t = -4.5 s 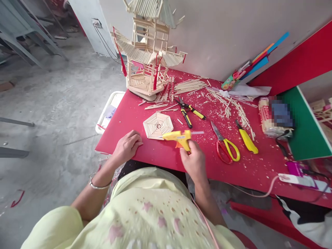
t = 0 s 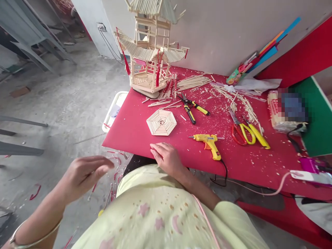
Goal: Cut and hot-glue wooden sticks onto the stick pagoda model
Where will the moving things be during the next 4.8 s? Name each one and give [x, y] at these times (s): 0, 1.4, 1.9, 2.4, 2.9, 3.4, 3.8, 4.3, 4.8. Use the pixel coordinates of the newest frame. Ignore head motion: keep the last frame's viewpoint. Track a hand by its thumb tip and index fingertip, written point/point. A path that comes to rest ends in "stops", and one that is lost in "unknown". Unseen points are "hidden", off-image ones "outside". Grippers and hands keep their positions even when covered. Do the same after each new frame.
hexagonal wooden stick panel: [162, 122] [166, 123] [166, 122] [164, 122] [163, 124] [168, 121] [172, 123] [176, 122] [174, 124]
left hand: [111, 166]/[117, 163] [159, 137]/[156, 116] [159, 137]/[156, 117] [158, 135]/[156, 118] [156, 132]/[155, 119] [160, 139]/[158, 116] [161, 139]/[159, 117] [161, 135]/[159, 117] [159, 129]/[156, 114]
right hand: [151, 150]/[147, 146] [193, 140]/[190, 134] [171, 138]/[170, 127] [173, 132]/[176, 121] [174, 133]/[175, 122] [175, 132]/[178, 120] [173, 134]/[175, 123] [177, 131]/[180, 121] [177, 129]/[181, 120]

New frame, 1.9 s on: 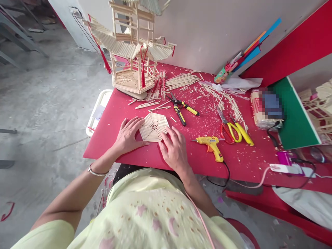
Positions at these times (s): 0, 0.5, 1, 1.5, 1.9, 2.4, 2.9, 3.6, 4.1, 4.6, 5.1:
hexagonal wooden stick panel: [155, 127] [153, 127] [152, 129] [157, 127] [161, 128] [165, 127] [163, 129] [167, 134] [164, 133] [159, 130] [155, 132]
left hand: [149, 143]/[145, 120] [148, 141]/[144, 121] [145, 137]/[143, 122] [149, 144]/[146, 120] [151, 144]/[148, 120] [150, 140]/[148, 121] [148, 134]/[144, 118] [146, 130]/[149, 128] [144, 128]/[146, 125] [144, 127]/[141, 116] [142, 128]/[140, 124]
right hand: [161, 143]/[159, 132] [164, 137]/[166, 124] [165, 137]/[165, 126] [166, 136]/[168, 124] [163, 138]/[166, 126] [167, 136]/[170, 125] [167, 133]/[171, 123] [181, 137]/[176, 139] [179, 138]/[175, 140] [178, 141]/[171, 142] [171, 140]/[169, 137]

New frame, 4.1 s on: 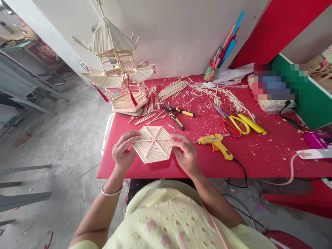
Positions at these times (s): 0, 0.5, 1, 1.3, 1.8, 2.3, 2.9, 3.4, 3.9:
left hand: [139, 142]/[140, 138] [140, 141]/[136, 131] [139, 142]/[137, 139] [143, 141]/[144, 139] [141, 138]/[142, 138] [138, 138]/[138, 143] stops
right hand: [173, 144]/[169, 147] [174, 147]/[166, 150] [167, 147]/[165, 145] [168, 145]/[169, 138] [167, 145]/[167, 138] [168, 147]/[165, 140] [168, 148]/[163, 143] [166, 146]/[164, 138] [166, 146]/[163, 136]

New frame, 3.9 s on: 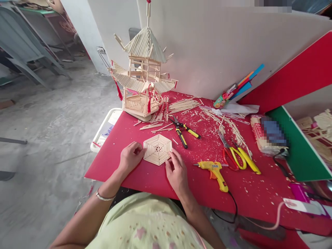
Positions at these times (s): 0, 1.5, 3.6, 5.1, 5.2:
hexagonal wooden stick panel: [158, 149] [187, 129] [204, 119] stops
left hand: [144, 150]/[140, 152] [145, 138]/[143, 137] [129, 104]/[127, 101] [147, 125]/[149, 124] [150, 128]/[151, 126]
right hand: [168, 161]/[168, 150] [197, 133]/[199, 132] [143, 121]/[150, 113] [171, 124]/[168, 125] [167, 124]/[165, 125]

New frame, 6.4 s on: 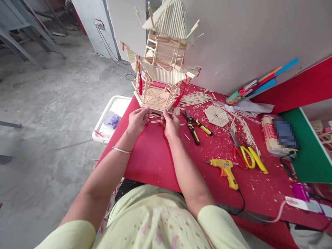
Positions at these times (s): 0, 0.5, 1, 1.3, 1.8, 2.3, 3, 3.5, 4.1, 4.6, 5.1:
short wooden stick: [157, 111] [157, 110] [165, 112] [187, 108] hidden hidden hidden hidden hidden hidden hidden
bunch of long wooden sticks: hidden hidden hidden hidden hidden hidden [224, 97] [173, 120] [196, 125] [179, 128] [179, 128]
left hand: [150, 107]/[148, 110] [150, 105]/[148, 110] [154, 113]/[153, 114] [163, 123]/[163, 124] [167, 121]/[166, 122] [166, 119]/[166, 120] [175, 124]/[173, 129] [164, 115]/[163, 117] [170, 126]/[168, 121] [175, 144]/[175, 140] [179, 145]/[175, 140]
right hand: [164, 108]/[165, 113] [164, 108]/[166, 113] [171, 108]/[170, 111] [187, 106]/[190, 102] [195, 104]/[192, 102] [194, 101]/[192, 103] [218, 96]/[213, 95] unknown

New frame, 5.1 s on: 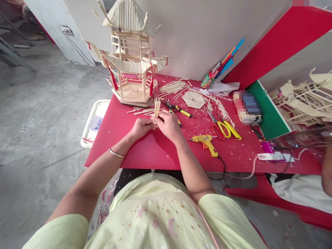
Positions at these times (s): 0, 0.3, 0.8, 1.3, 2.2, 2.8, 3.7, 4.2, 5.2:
bunch of long wooden sticks: [157, 112] [157, 112] [164, 118] [155, 128] [158, 122] [144, 104] stops
left hand: [159, 127]/[157, 125] [160, 128]/[157, 126] [151, 122]/[149, 123] [119, 96]/[117, 95] [152, 129]/[147, 132] [132, 101]/[130, 105] stops
right hand: [152, 117]/[151, 118] [153, 117]/[151, 118] [165, 114]/[166, 116] [154, 122]/[157, 126] [158, 117]/[160, 120] [146, 101]/[148, 104] [144, 101]/[148, 102] [140, 100]/[147, 98] [140, 100]/[146, 98]

